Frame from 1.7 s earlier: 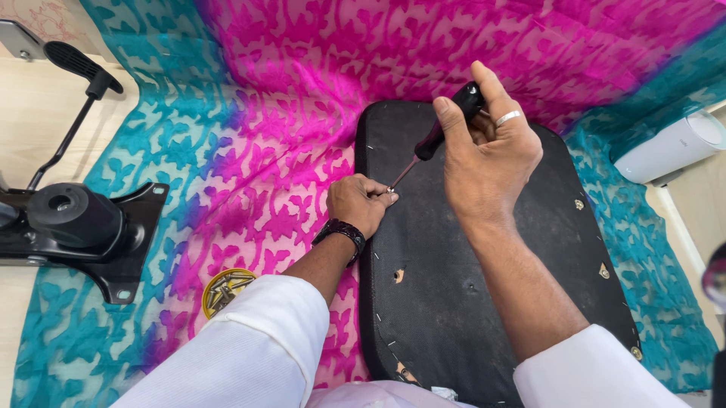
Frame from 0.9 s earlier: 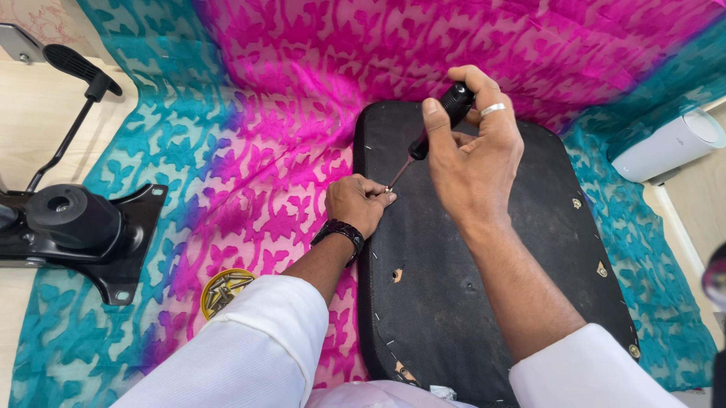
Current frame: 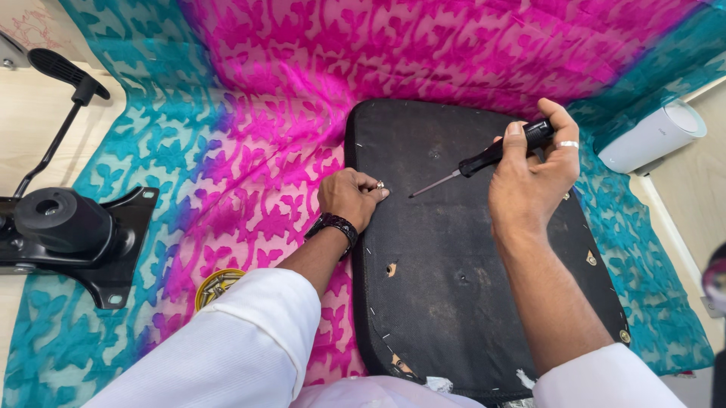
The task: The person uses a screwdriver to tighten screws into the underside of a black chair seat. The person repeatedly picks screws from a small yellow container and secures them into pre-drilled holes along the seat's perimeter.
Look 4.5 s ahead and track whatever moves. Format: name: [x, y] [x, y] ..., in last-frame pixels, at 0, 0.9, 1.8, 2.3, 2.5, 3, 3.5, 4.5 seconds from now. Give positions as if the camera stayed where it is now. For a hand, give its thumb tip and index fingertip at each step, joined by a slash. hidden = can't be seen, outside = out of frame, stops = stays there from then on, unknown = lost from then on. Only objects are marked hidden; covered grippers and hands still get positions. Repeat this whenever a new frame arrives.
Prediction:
black-handled screwdriver: [482, 159] [428, 133] [429, 132] [417, 130] [414, 130] [412, 127] [414, 127] [418, 130]
right hand: [514, 125]/[538, 104] [432, 104]/[457, 71] [431, 102]/[459, 69] [417, 103]/[433, 65] [406, 94]/[425, 64] [421, 94]/[437, 61] [427, 84]/[435, 57] [436, 91]/[452, 57]

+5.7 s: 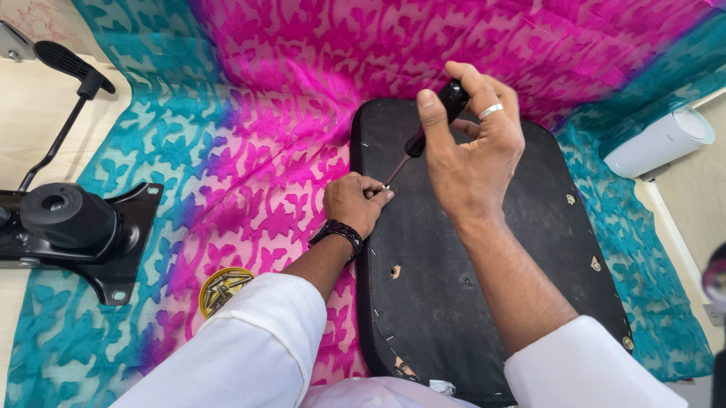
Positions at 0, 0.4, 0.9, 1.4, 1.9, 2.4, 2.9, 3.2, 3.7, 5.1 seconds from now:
black-handled screwdriver: [424, 135] [419, 136] [472, 150] [429, 294] stops
small metal screw: [386, 188] [384, 188] [381, 180] [327, 180] hidden hidden hidden hidden hidden hidden
left hand: [389, 195]/[383, 191] [391, 195]/[383, 192] [390, 186]/[380, 182] [340, 187]/[337, 179] [229, 225]/[225, 223] [230, 270]/[215, 262] [290, 242]/[278, 240] [318, 239]/[307, 240] [387, 198]/[384, 190] [238, 276]/[229, 271]
right hand: [427, 98]/[450, 70] [412, 106]/[437, 76] [537, 90]/[540, 66] [393, 224]/[399, 235] [392, 225]/[397, 233] [384, 230]/[394, 239] [386, 231]/[396, 235] [386, 233]/[396, 237] [394, 231]/[402, 238] [387, 230]/[396, 236]

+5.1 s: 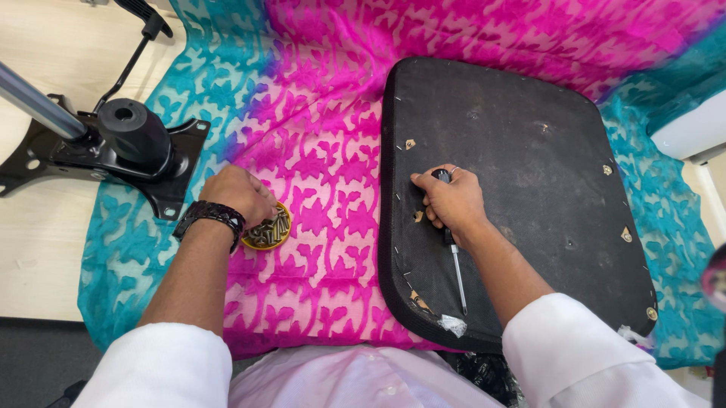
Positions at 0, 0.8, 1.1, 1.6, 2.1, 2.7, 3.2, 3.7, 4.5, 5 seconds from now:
black-handled screwdriver: [450, 240] [451, 247] [478, 243] [526, 217] [619, 219] [676, 248] outside outside outside outside
left hand: [274, 209]/[266, 204] [361, 188]/[355, 180] [453, 218]/[451, 197] [512, 229]/[503, 236] [607, 282]/[596, 234] [647, 282]/[638, 274] [676, 287]/[662, 273] [690, 303]/[671, 291] [679, 297]/[662, 286] [679, 301]/[665, 292]
right hand: [415, 176]/[422, 182] [420, 195]/[425, 184] [477, 207]/[489, 176] [547, 202]/[559, 192] [640, 218]/[662, 198] [698, 244]/[700, 223] outside outside outside outside

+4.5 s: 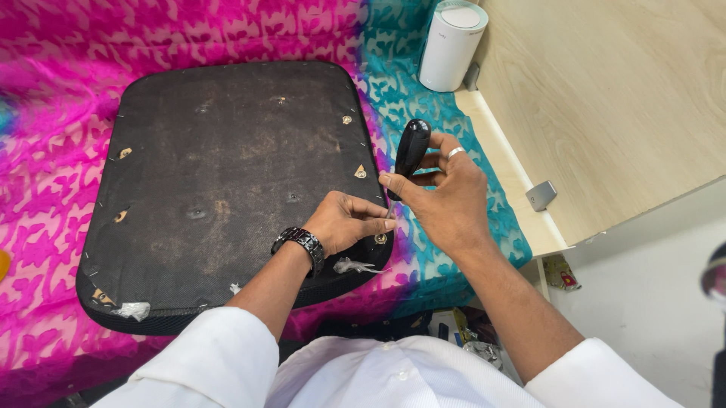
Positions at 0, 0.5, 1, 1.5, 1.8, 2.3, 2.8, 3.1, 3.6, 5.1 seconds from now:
black-handled screwdriver: [403, 172] [390, 177] [387, 193] [387, 190] [391, 189] [397, 192] [390, 197] [387, 188] [391, 181] [390, 183]
left hand: [392, 227]/[389, 221] [386, 231]/[386, 227] [380, 238]/[375, 230] stops
right hand: [383, 179]/[417, 143] [377, 165]/[402, 119] [372, 194]/[390, 158] [375, 180]/[389, 151] [382, 176]/[396, 149] [383, 179]/[398, 152] [380, 182]/[383, 155] [389, 169]/[395, 136] [391, 176]/[398, 130] [388, 166]/[390, 129]

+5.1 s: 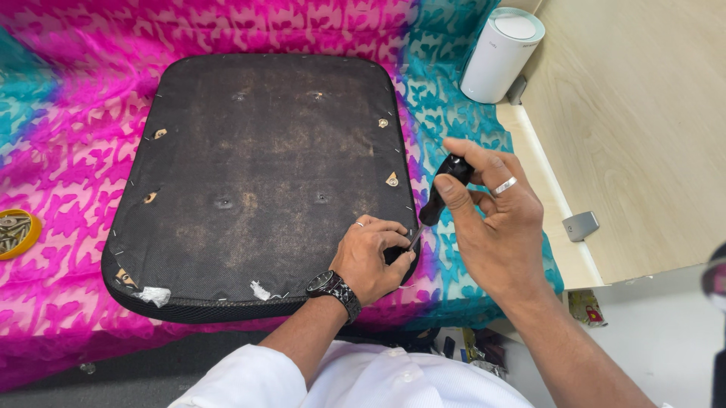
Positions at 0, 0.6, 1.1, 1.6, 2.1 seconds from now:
right hand: [439, 181]/[448, 141] [441, 177]/[451, 148] [423, 178]/[441, 143] [438, 172]/[446, 135] [449, 171]/[452, 138]

